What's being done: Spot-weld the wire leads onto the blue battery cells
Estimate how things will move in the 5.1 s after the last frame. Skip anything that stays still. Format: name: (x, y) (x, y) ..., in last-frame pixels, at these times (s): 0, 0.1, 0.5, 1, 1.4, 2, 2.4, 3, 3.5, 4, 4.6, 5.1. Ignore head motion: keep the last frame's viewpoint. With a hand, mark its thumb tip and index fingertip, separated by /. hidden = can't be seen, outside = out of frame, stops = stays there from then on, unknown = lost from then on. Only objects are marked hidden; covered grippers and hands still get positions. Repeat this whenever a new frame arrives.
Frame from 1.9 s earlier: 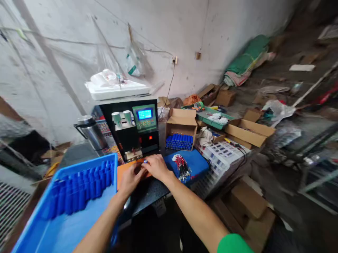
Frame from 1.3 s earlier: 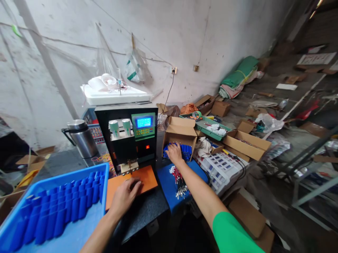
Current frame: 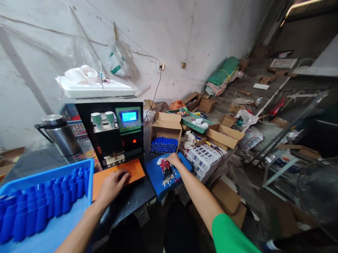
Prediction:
blue battery cell: hidden hidden hidden hidden hidden hidden hidden (68, 205) (105, 176) (120, 173) stops
red and black wire lead: hidden (166, 160) (169, 149) (138, 170) (130, 173) (128, 179) (126, 180) (128, 179) (127, 177) (129, 175) (125, 170) (123, 170)
left hand: (128, 173)/(129, 174) (129, 174)/(129, 174) (129, 174)/(130, 174) (135, 179)/(136, 178) (127, 175)/(128, 177) (127, 181)/(128, 183) (90, 204)/(94, 205) (68, 217)/(74, 208) (118, 177)/(113, 172) (126, 175)/(124, 175) (124, 176)/(124, 173) (123, 176)/(124, 170)

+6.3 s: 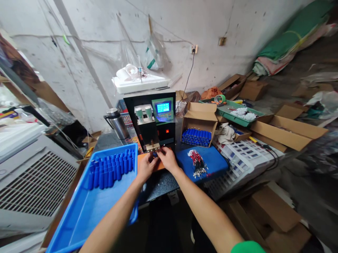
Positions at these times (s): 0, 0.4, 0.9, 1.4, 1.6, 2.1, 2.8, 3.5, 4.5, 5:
red and black wire lead: (158, 153) (159, 155) (161, 155) (159, 159) (158, 161) (162, 157) (161, 154) (160, 154) (157, 152) (157, 152)
left hand: (158, 157)/(158, 153) (158, 157)/(157, 156) (151, 158)/(152, 158) (156, 161)/(156, 164) (157, 160)/(157, 163) (159, 166)/(162, 158) (158, 156)/(157, 156) stops
right hand: (158, 151)/(158, 153) (159, 155)/(161, 159) (162, 153)/(164, 158) (160, 155)/(162, 158) (158, 159)/(159, 160) (163, 154)/(164, 156) (164, 152)/(165, 155) (163, 151)/(164, 155) (158, 152)/(157, 153) (157, 152)/(157, 154)

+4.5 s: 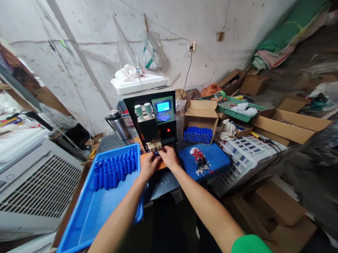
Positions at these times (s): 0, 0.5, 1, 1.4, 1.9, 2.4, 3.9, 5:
blue battery cell: (156, 154) (156, 153) (156, 154) (156, 154) (157, 154) (160, 156) (185, 130) hidden
right hand: (160, 150)/(159, 152) (159, 151)/(159, 152) (159, 151)/(159, 154) (159, 151)/(159, 153) (165, 152)/(164, 152) (159, 157)/(160, 156) (184, 130)/(184, 126) (198, 144)/(196, 145)

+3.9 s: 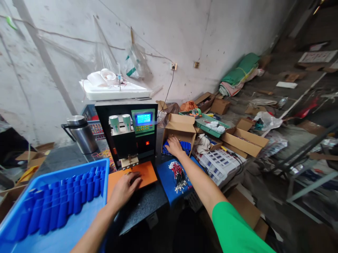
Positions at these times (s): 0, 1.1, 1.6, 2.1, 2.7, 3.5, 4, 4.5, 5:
blue battery cell: hidden hidden hidden hidden hidden (103, 189) (100, 192) (118, 176) (132, 173)
red and black wire lead: hidden (177, 161) (182, 153) (153, 168) (141, 174) (140, 179) (140, 178) (140, 177) (141, 173)
left hand: (141, 178)/(141, 175) (141, 177)/(142, 174) (142, 177)/(142, 175) (146, 181)/(145, 177) (137, 177)/(139, 177) (99, 195)/(106, 183) (99, 199)/(104, 190) (125, 180)/(121, 177) (136, 176)/(135, 176)
right hand: (166, 145)/(166, 141) (179, 160)/(177, 161) (182, 148)/(181, 149) (156, 158)/(157, 160) (142, 169)/(142, 171) (141, 174)/(142, 178) (142, 173)/(142, 176) (142, 171)/(141, 174) (143, 169)/(142, 172)

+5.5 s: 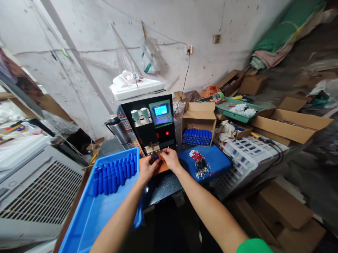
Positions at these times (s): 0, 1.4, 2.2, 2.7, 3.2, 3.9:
red and black wire lead: (160, 155) (158, 154) (160, 157) (161, 159) (158, 164) (163, 159)
left hand: (159, 160)/(158, 158) (159, 160)/(157, 160) (160, 159)/(158, 159) (157, 168)/(157, 169) (159, 166)/(158, 169) (161, 167)/(161, 158)
right hand: (160, 151)/(160, 153) (157, 154)/(156, 154) (160, 157)/(162, 161) (161, 155)/(164, 160) (158, 162)/(160, 162) (163, 155)/(165, 158)

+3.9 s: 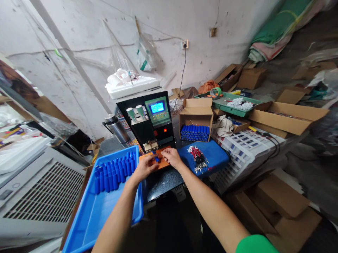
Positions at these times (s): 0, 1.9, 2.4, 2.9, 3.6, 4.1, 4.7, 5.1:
blue battery cell: (157, 160) (154, 154) (154, 155) (154, 155) (155, 155) (160, 154) (180, 127) (180, 126)
left hand: (159, 164)/(160, 155) (157, 157)/(158, 152) (157, 157)/(157, 152) (157, 157)/(158, 152) (158, 157)/(158, 156) stops
right hand: (161, 152)/(163, 155) (155, 151)/(156, 154) (155, 151)/(157, 155) (155, 151)/(156, 154) (161, 152)/(162, 150) (158, 156)/(160, 154) (179, 127)/(179, 124) (178, 127)/(179, 125)

